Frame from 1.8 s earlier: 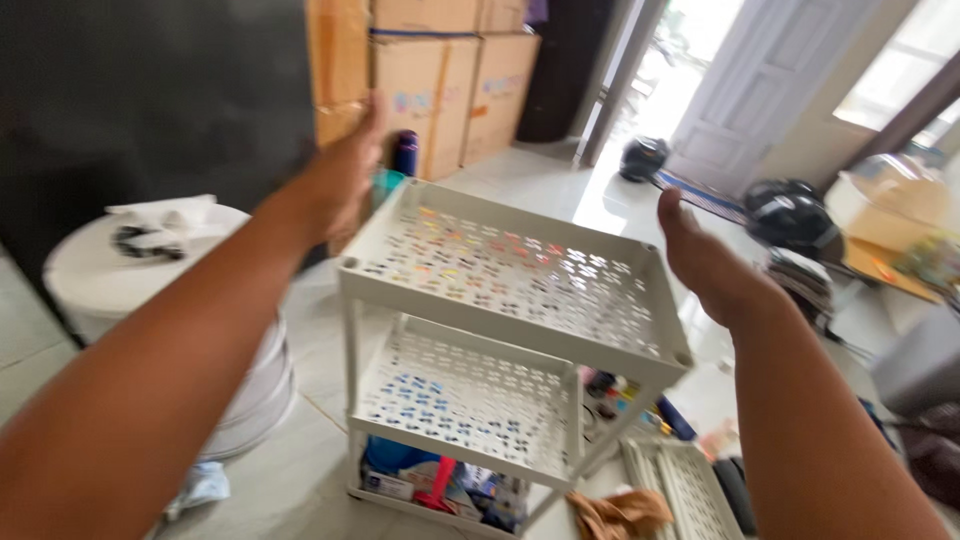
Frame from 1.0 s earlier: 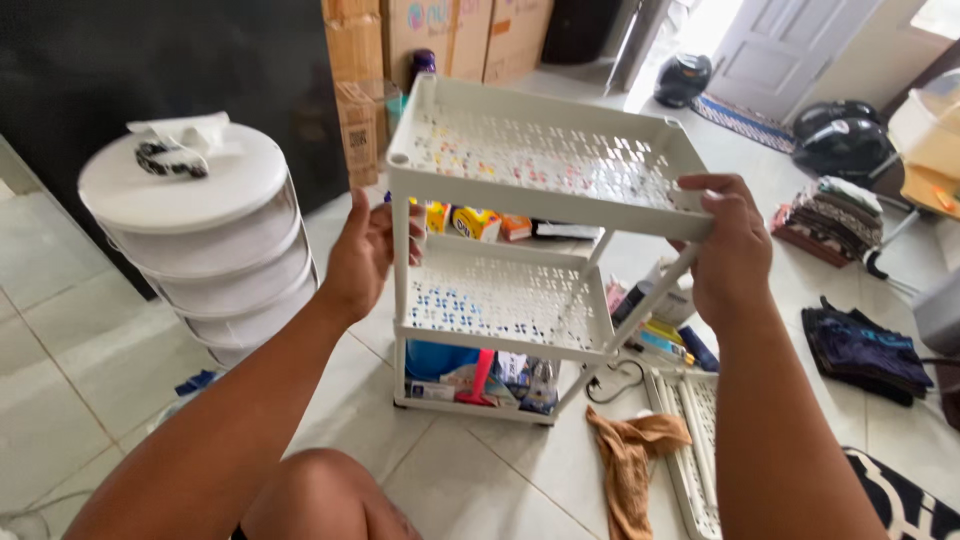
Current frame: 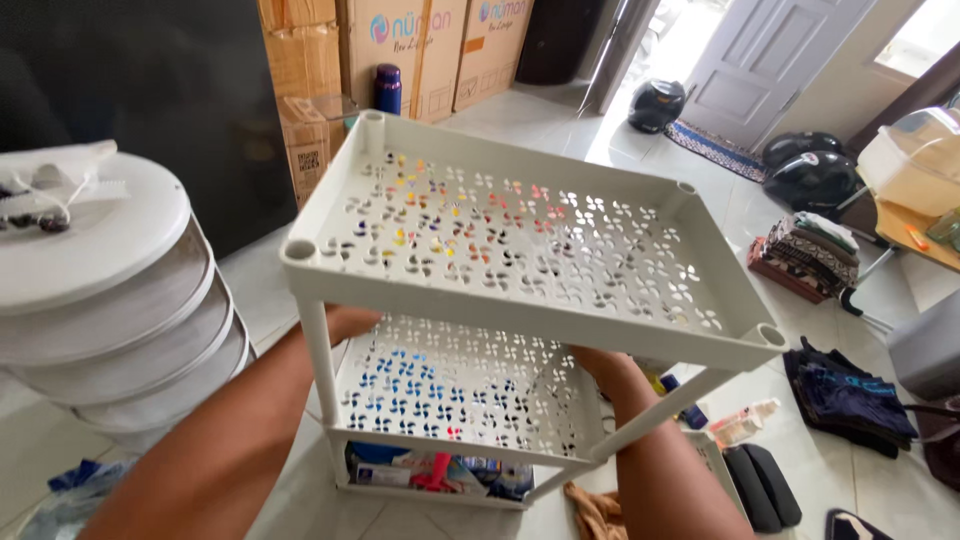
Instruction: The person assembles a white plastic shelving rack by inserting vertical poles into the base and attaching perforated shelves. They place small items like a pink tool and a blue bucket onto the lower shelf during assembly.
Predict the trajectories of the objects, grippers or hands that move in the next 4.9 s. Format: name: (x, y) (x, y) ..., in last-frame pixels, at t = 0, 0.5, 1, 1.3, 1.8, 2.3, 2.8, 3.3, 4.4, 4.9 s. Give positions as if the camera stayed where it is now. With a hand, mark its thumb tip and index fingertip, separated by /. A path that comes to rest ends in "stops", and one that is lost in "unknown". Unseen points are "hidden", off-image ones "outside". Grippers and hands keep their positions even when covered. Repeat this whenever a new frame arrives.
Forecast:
white plastic shelving rack: (487, 337) (479, 359) (475, 348) (453, 353) (470, 341) (470, 341) (470, 341) (470, 341) (457, 314) (429, 470)
brown cloth: (597, 513) (597, 513) (597, 513) (597, 513) (597, 513) (597, 513) (623, 539) outside outside outside
left hand: (399, 261)/(414, 256) (372, 288)/(386, 276) (329, 437)/(335, 406) (333, 469)/(321, 468) (342, 445)/(328, 442) (339, 476)/(333, 481) (397, 486)/(370, 509) (392, 490)/(384, 459) (342, 419)/(312, 388) (417, 508)/(347, 422)
right hand: (555, 308)/(553, 305) (533, 337)/(537, 336) (636, 473)/(641, 467) (544, 485)/(555, 491) (628, 539)/outside (587, 500)/(596, 491) outside outside (544, 416)/(572, 398) outside/(757, 511)

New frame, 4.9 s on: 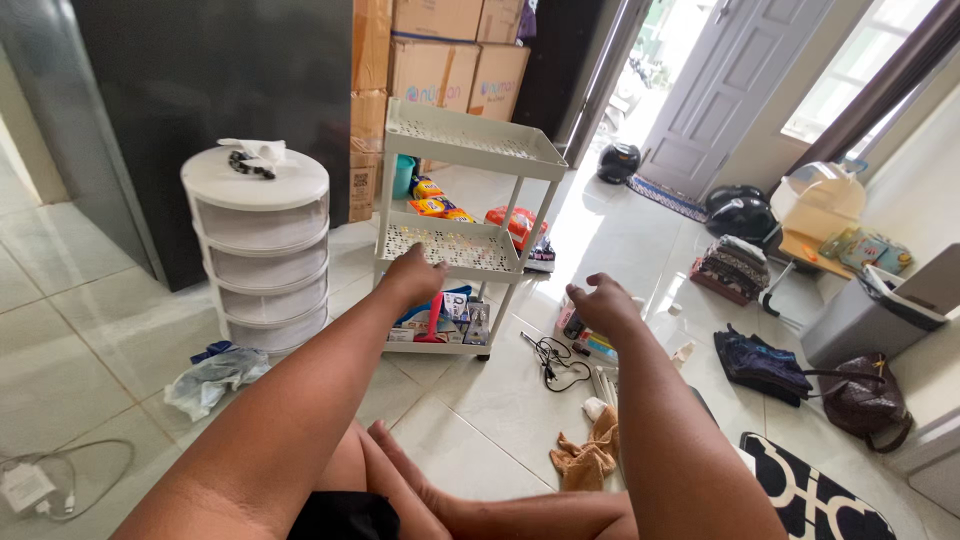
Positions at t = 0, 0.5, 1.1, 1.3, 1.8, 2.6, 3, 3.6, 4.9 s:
white plastic shelving rack: (454, 233) (458, 254) (461, 222) (458, 212) (465, 210) (454, 183) (436, 184) (482, 191) (491, 177)
yellow and blue tissue pack: (461, 239) (461, 239) (461, 239) (461, 239) (468, 233) (478, 223) (482, 221) (573, 220) (451, 168)
left hand: (446, 267)/(416, 244) (480, 257)/(459, 232) (441, 279)/(443, 270) (443, 272)/(447, 271) (447, 258)/(446, 254) (436, 255)/(435, 241) (434, 257)/(429, 251) (471, 247)/(478, 239) (431, 216)/(420, 206)
right hand: (569, 289)/(591, 286) (574, 273)/(597, 268) (530, 270)/(535, 272) (528, 261)/(535, 264) (540, 292)/(545, 297) (460, 252)/(470, 238) (467, 251)/(481, 250) (603, 259)/(595, 260) (446, 196)/(467, 206)

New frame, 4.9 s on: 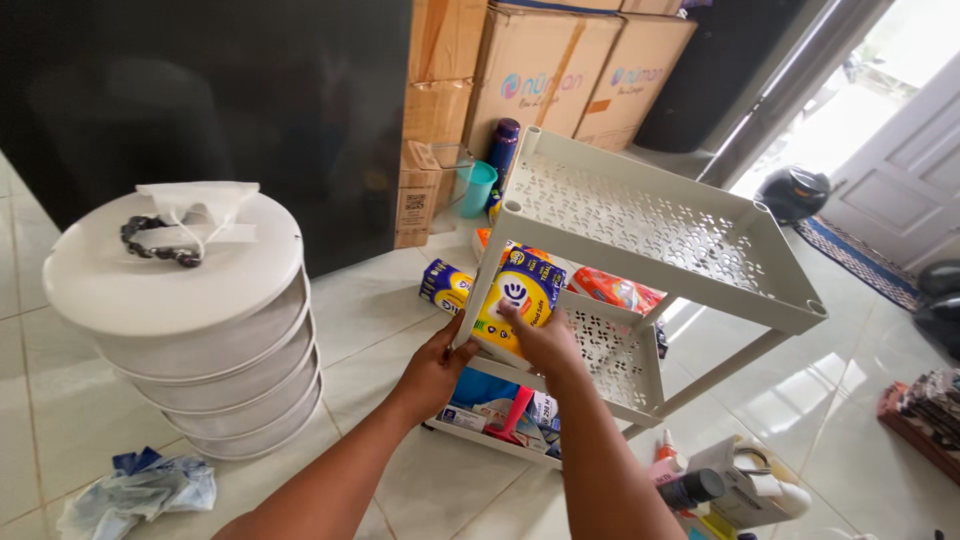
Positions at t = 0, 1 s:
white plastic shelving rack: (600, 315) (640, 320)
yellow and blue tissue pack: (518, 300) (551, 296)
left hand: (475, 346)/(464, 311) (514, 341)/(505, 308)
right hand: (510, 305)/(545, 311) (564, 305)/(584, 293)

